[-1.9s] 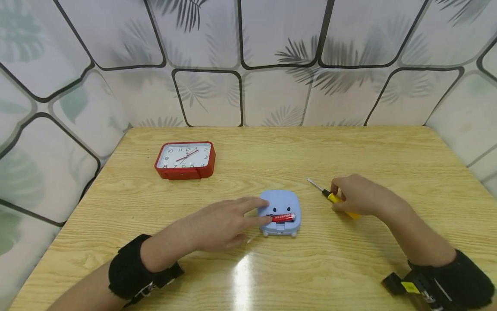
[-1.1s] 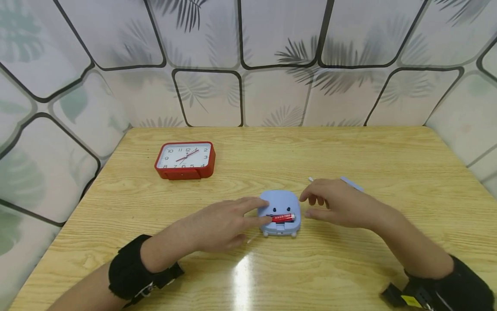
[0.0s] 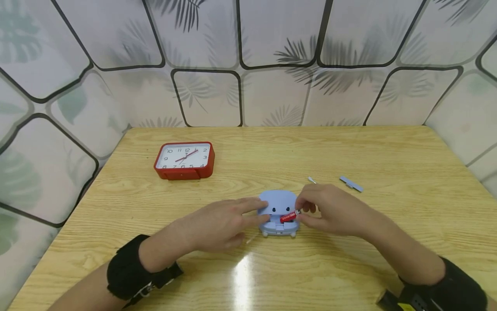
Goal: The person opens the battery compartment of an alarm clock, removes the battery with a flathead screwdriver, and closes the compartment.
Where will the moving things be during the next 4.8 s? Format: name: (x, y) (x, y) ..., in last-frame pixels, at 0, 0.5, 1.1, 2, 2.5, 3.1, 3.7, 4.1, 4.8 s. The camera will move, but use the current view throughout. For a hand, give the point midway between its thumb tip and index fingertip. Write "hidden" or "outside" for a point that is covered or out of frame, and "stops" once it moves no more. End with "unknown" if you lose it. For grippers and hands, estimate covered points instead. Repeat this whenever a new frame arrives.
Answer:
red battery: (289, 218) (309, 202) (334, 175) (339, 181) stops
light blue battery cover: (351, 184) (351, 184) (351, 184) (351, 184) (351, 184) (351, 184) (350, 184) (349, 183) (359, 165)
right hand: (298, 216) (313, 201) (338, 174) (339, 179) (339, 180) (351, 178) (353, 191) (351, 189) (359, 170)

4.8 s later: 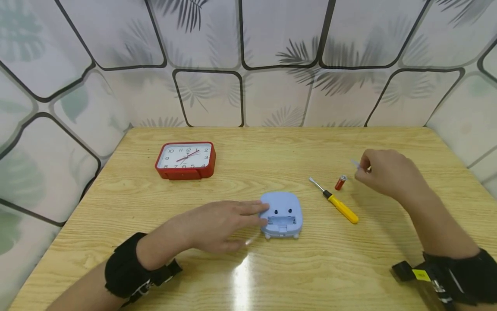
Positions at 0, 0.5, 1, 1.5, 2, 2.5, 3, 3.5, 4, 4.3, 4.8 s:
light blue battery cover: (360, 167) (329, 176) (292, 209) (286, 219) (285, 223) (284, 223) (284, 226) (285, 227) (286, 228) stops
right hand: (360, 172) (332, 184) (300, 219) (296, 224) (297, 226) (295, 226) (294, 226) (293, 230) (292, 232) (292, 234) (289, 218)

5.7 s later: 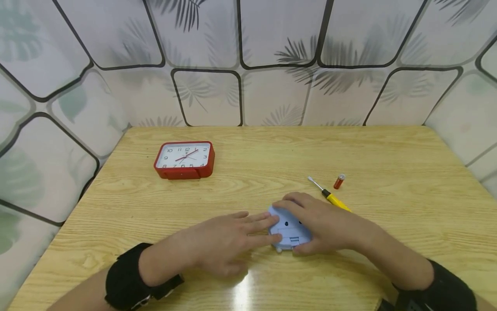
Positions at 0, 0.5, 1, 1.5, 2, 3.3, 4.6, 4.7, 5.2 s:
light blue alarm clock: (291, 227) (291, 218) (285, 213) (276, 225) (274, 221) (247, 212) (196, 210) (192, 209) (184, 204)
light blue battery cover: (294, 236) (294, 228) (292, 226) (290, 239) hidden hidden hidden hidden hidden
left hand: (265, 253) (266, 228) (267, 215) (271, 223) (269, 220) (250, 209) (206, 208) (203, 207) (199, 203)
right hand: (282, 227) (285, 221) (284, 215) (278, 224) (276, 220) (308, 205) (333, 211) stops

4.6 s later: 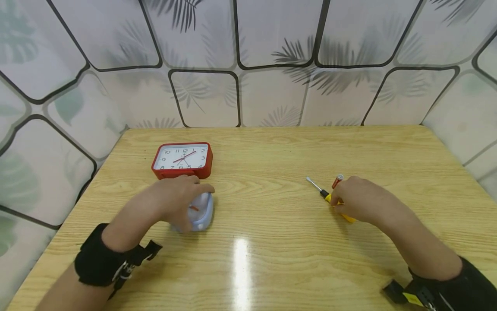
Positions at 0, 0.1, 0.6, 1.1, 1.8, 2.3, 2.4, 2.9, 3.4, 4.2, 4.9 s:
light blue alarm clock: (194, 212) (189, 210) (182, 206) (175, 204) (166, 202) stops
red rectangular alarm clock: (182, 161) (182, 161) (182, 161) (182, 161) (183, 161) (188, 161) (194, 162) (209, 167) (220, 173) (247, 190) (270, 214)
left hand: (204, 210) (201, 209) (197, 204) (194, 204) (189, 181) (199, 181) (203, 183) (213, 192) (220, 202) (243, 224) (262, 255)
right hand: (332, 211) (332, 211) (332, 211) (332, 211) (335, 212) (332, 210) (331, 210) (333, 211) (332, 210) (308, 195) (286, 218)

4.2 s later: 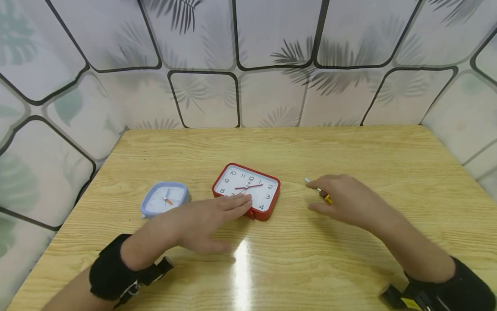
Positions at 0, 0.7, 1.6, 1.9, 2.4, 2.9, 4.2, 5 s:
red rectangular alarm clock: (247, 191) (270, 215) (275, 218) (275, 217) (278, 216) (281, 220) (293, 215) (293, 213)
left hand: (243, 225) (262, 256) (250, 230) (249, 230) (250, 237) (253, 242) (256, 251) (258, 261)
right hand: (308, 196) (286, 219) (286, 223) (288, 223) (290, 220) (293, 220) (305, 202) (292, 201)

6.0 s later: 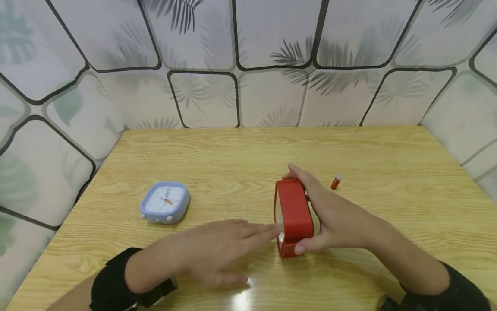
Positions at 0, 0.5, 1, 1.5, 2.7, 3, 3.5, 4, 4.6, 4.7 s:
red rectangular alarm clock: (294, 217) (293, 218) (288, 218) (288, 215) (287, 213) (286, 213) (288, 222) (290, 229) (288, 231) (287, 232)
left hand: (267, 252) (270, 239) (268, 237) (265, 236) (257, 223) (255, 222) (253, 230) (255, 237) (255, 242) (254, 243)
right hand: (290, 206) (292, 210) (286, 214) (287, 212) (288, 211) (289, 212) (289, 220) (291, 226) (285, 231) (282, 228)

